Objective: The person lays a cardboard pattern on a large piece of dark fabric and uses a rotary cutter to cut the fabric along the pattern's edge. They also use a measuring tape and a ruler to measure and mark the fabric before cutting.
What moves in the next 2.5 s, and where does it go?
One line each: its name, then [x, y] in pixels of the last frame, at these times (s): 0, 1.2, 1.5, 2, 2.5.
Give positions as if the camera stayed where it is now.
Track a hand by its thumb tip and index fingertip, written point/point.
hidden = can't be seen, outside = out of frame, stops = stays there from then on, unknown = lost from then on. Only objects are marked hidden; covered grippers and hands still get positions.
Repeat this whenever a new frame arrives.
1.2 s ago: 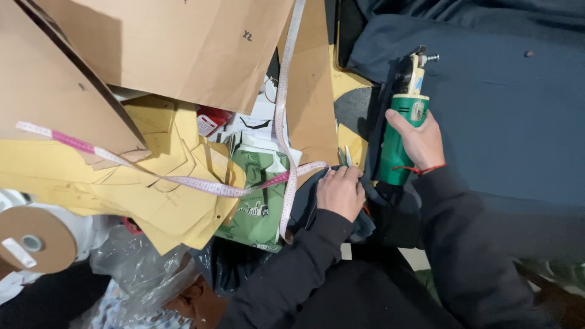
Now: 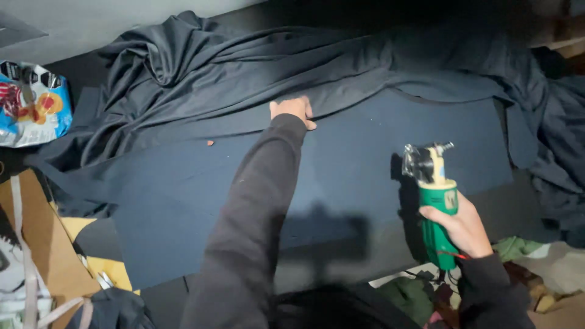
green electric rotary cutter: [436, 206] [348, 155] [278, 192] [213, 208] [172, 200]
large dark fabric: [302, 82] [238, 59] stops
dark fabric scrap: hidden [141, 251] [114, 197] [106, 318] [107, 307]
left hand: [313, 124]/[305, 109] [176, 324]/outside [130, 212]/[93, 215] outside [115, 239]/[91, 244]
right hand: [424, 209]/[427, 196] [342, 166]/[343, 156] [273, 205]/[274, 187] [212, 225]/[213, 205] [168, 213]/[174, 195]

